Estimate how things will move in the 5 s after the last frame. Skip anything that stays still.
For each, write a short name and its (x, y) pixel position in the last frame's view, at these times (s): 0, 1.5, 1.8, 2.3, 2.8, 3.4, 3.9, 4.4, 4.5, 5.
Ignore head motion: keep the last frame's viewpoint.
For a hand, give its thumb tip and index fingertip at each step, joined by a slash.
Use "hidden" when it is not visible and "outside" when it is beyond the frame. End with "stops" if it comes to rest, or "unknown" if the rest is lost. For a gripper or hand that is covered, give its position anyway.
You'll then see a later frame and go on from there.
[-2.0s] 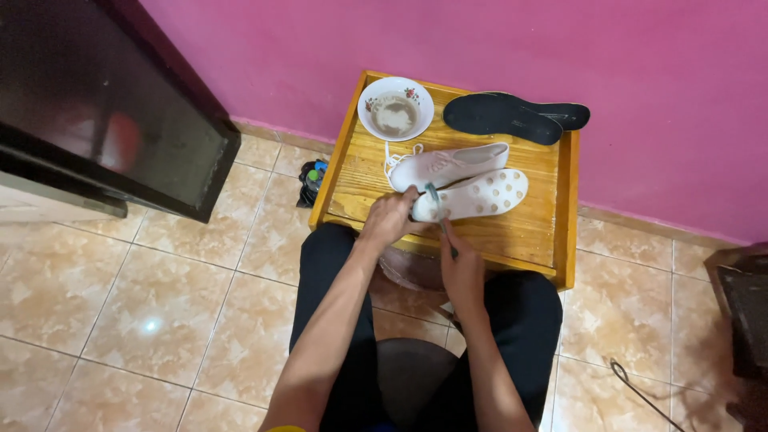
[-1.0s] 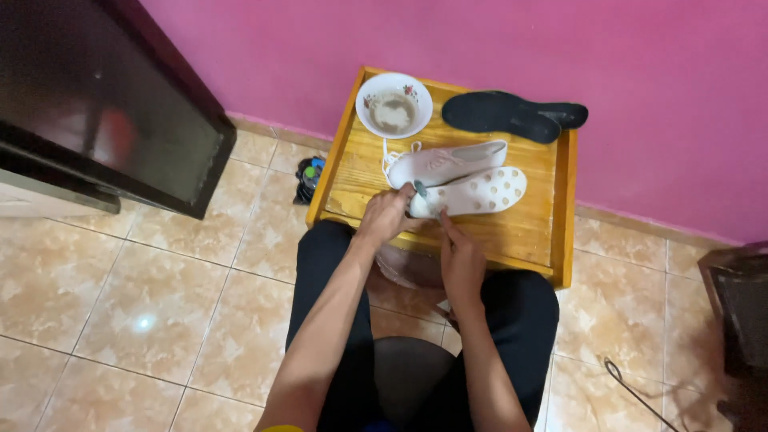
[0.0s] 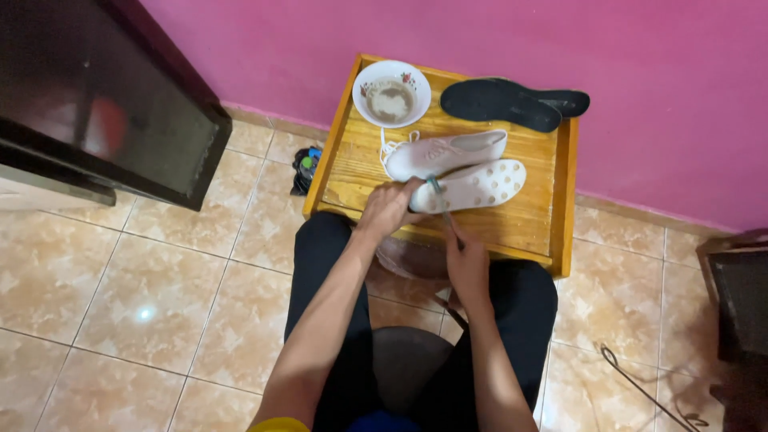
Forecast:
green-headed toothbrush: (446, 211) (444, 214) (445, 219) (441, 212) (447, 231) (448, 218) (444, 227) (439, 211) (439, 214) (439, 223)
right hand: (451, 230)/(450, 213) (445, 233)/(447, 212) (447, 240)/(449, 222) (442, 235)/(445, 213) (453, 256)/(455, 233) (445, 235)/(447, 218) (442, 250)/(445, 231) (441, 230)/(442, 211) (438, 235)/(440, 215) (443, 248)/(445, 228)

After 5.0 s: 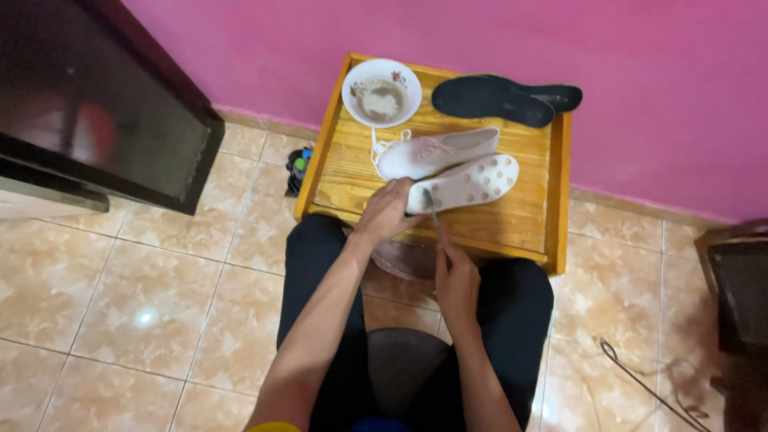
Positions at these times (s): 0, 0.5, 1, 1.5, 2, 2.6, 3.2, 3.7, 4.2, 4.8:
green-headed toothbrush: (437, 224) (436, 211) (434, 224) (425, 208) (424, 209) (427, 208) (423, 223) (424, 211) (425, 227) (429, 231)
right hand: (441, 250)/(443, 230) (439, 244)/(436, 214) (439, 252)/(434, 228) (428, 243)/(425, 211) (426, 244)/(424, 213) (426, 244)/(426, 216) (425, 256)/(424, 227) (425, 238)/(426, 209) (428, 258)/(426, 229) (431, 256)/(426, 235)

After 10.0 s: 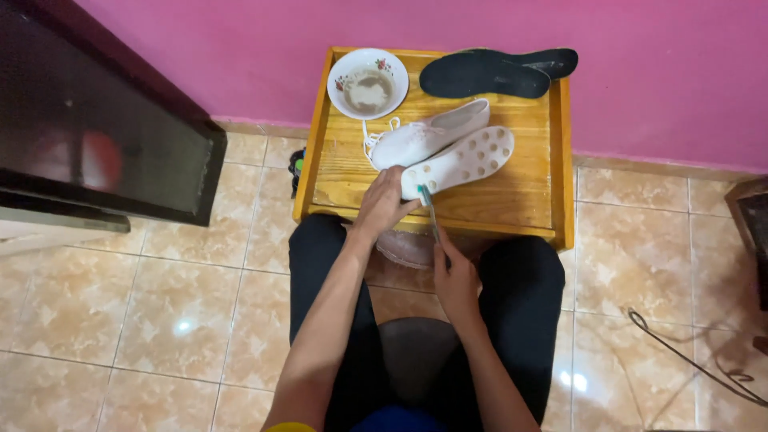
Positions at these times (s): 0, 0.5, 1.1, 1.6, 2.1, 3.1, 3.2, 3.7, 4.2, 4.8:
green-headed toothbrush: (434, 224) (432, 212) (450, 220) (435, 216) (426, 196) (423, 201) (423, 195) (427, 222) (432, 210) (427, 214)
right hand: (443, 251)/(439, 228) (433, 236)/(433, 215) (459, 247)/(456, 224) (439, 237)/(435, 215) (431, 218)/(428, 192) (430, 231)/(424, 211) (430, 225)/(422, 196) (439, 251)/(429, 221) (448, 231)/(433, 204) (433, 241)/(427, 212)

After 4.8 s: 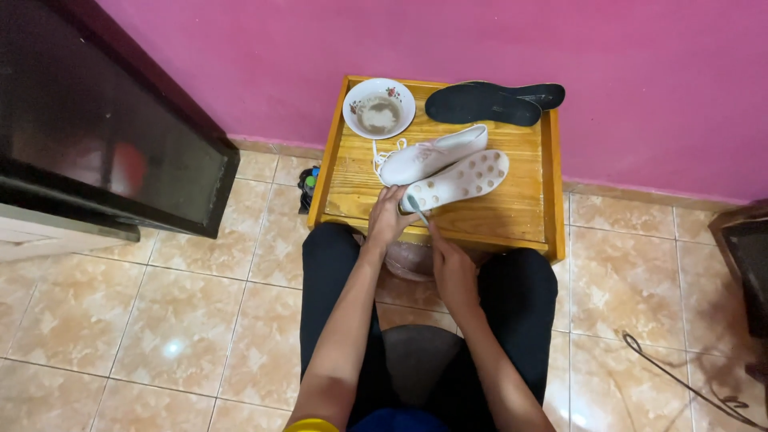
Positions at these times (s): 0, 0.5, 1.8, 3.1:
white shoe with tan-dotted sole: (456, 181) (458, 181) (459, 183) (447, 194)
green-headed toothbrush: (430, 226) (422, 212) (425, 225) (451, 229)
right hand: (435, 250)/(429, 224) (427, 239)/(423, 213) (435, 251)/(430, 224) (462, 243)/(456, 232)

